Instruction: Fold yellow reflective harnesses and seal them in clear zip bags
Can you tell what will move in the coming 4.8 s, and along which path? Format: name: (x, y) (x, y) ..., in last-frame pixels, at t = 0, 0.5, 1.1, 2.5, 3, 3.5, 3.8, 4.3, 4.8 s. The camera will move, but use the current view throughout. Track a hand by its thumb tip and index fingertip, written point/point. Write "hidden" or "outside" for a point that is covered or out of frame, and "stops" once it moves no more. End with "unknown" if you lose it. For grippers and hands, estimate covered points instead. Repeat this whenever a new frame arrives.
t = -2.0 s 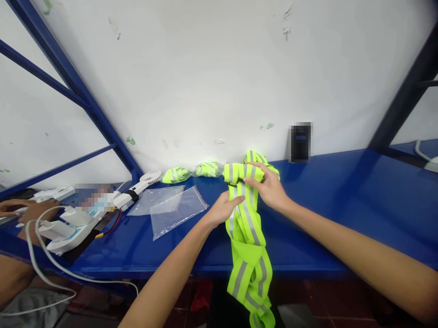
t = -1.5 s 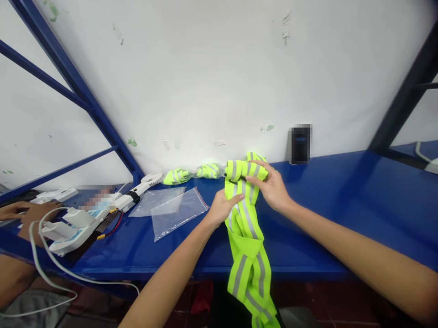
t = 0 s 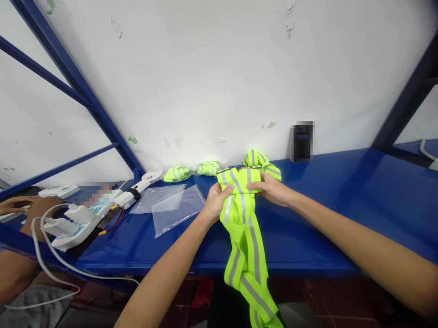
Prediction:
yellow reflective harness: (244, 223) (241, 224) (240, 226) (242, 213) (241, 211) (243, 202) (244, 198) (242, 201) (241, 203)
left hand: (236, 186)/(235, 179) (233, 191)/(230, 177) (229, 182)/(230, 173) (232, 187)/(220, 166) (234, 189)/(223, 166) (232, 182)/(230, 170) (242, 189)/(244, 197) (239, 190)/(241, 191) (252, 197)/(248, 186)
right hand: (244, 186)/(239, 170) (242, 190)/(234, 177) (245, 194)/(232, 177) (239, 187)/(240, 171) (238, 185)/(233, 184) (246, 174)/(242, 172) (248, 171)/(243, 170) (242, 182)/(241, 170) (239, 182)/(240, 175)

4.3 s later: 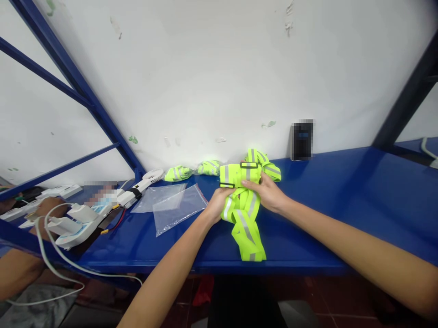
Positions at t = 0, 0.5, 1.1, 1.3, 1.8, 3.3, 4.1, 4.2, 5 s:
yellow reflective harness: (242, 200) (241, 202) (237, 206) (237, 206) (236, 204) (237, 190) (238, 186) stops
left hand: (239, 189)/(241, 190) (251, 197)/(248, 185) (246, 201)/(244, 192) (236, 193)/(240, 188) (229, 184)/(232, 178) (238, 197)/(231, 177) (251, 200)/(242, 179) (250, 199)/(244, 182) (230, 191)/(219, 172)
right hand: (242, 182)/(241, 170) (239, 182)/(240, 175) (243, 190)/(236, 169) (245, 190)/(234, 177) (243, 198)/(232, 189) (241, 196)/(237, 169) (252, 190)/(236, 175) (251, 190)/(237, 173) (259, 189)/(236, 178)

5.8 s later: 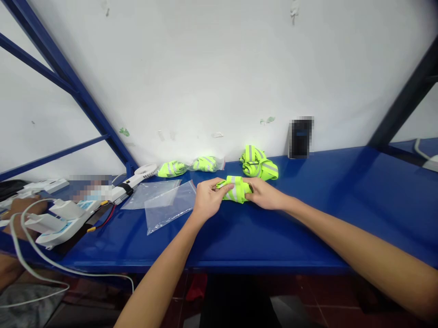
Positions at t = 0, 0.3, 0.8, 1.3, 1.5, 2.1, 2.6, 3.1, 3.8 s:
yellow reflective harness: (234, 190) (234, 191) (234, 192) (232, 192) (231, 197) (236, 198) (238, 192) (238, 196) (239, 181)
left hand: (234, 185)/(230, 189) (228, 183)/(228, 183) (233, 182)/(225, 189) (233, 188)/(221, 197) (233, 192)/(224, 202) (230, 191)/(231, 184) (230, 194)/(231, 189) (232, 191)/(239, 181) (215, 204)/(210, 180)
right hand: (248, 196)/(234, 191) (248, 199)/(235, 197) (246, 201)/(231, 196) (240, 196)/(228, 179) (233, 192)/(232, 197) (232, 188)/(232, 195) (234, 197)/(229, 177) (232, 199)/(238, 187) (240, 182)/(246, 172)

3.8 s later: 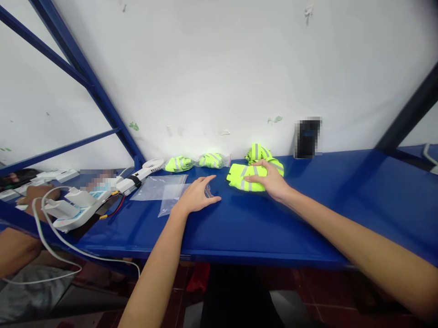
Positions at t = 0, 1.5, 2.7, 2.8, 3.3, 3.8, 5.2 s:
yellow reflective harness: (246, 178) (240, 188) (231, 191) (230, 192) (228, 202) (226, 207) (233, 213)
clear zip bag: (179, 197) (231, 189) (228, 192) (229, 192) (233, 199) (227, 208) (232, 216)
left hand: (221, 199)/(217, 176) (247, 207)/(237, 172) (244, 205)/(242, 177) (246, 205)/(246, 179) (248, 188)/(249, 167) (240, 187)/(234, 186) (239, 184)/(238, 188)
right hand: (246, 178)/(253, 169) (239, 191)/(245, 178) (242, 191)/(246, 179) (241, 194)/(241, 177) (240, 197)/(236, 191) (243, 186)/(239, 176) (242, 188)/(241, 192)

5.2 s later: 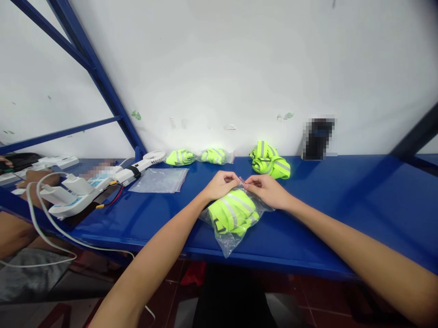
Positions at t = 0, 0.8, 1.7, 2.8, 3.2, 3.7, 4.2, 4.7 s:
yellow reflective harness: (233, 211) (235, 213) (195, 154) (200, 147) stops
clear zip bag: (233, 214) (235, 215) (198, 153) (202, 147) stops
yellow reflective harness: (274, 166) (274, 166) hidden (256, 177) (246, 184) (252, 193) (248, 208) (251, 212)
left hand: (242, 182)/(241, 186) (241, 184)/(238, 189) (213, 159)/(223, 166) (192, 168)/(185, 163) (219, 166)/(215, 158) (241, 188)/(240, 160) (230, 169)/(230, 166) (218, 161)/(230, 162)
right hand: (244, 186)/(243, 190) (260, 198)/(272, 205) (231, 130)/(223, 137) (269, 157)/(260, 165) (257, 188)/(246, 173) (252, 166)/(249, 163) (252, 183)/(250, 151) (250, 169)/(245, 167)

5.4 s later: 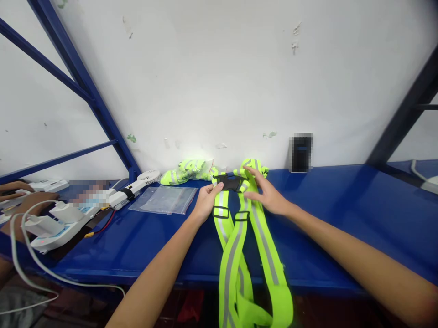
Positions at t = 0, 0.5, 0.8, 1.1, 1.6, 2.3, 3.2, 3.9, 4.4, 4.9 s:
left hand: (224, 184)/(226, 191) (229, 190)/(231, 184) (230, 191)/(230, 184) (231, 194)/(232, 190) (225, 203)/(240, 199) (236, 196)/(231, 187) (236, 198)/(232, 188) (236, 198)/(230, 186) (234, 193)/(234, 191) (226, 189)/(231, 188)
right hand: (245, 192)/(242, 168) (241, 189)/(243, 172) (242, 193)/(238, 179) (239, 194)/(235, 191) (243, 193)/(233, 187) (239, 196)/(238, 187) (242, 194)/(240, 189) (242, 199)/(233, 188) (238, 194)/(241, 168) (241, 191)/(242, 172)

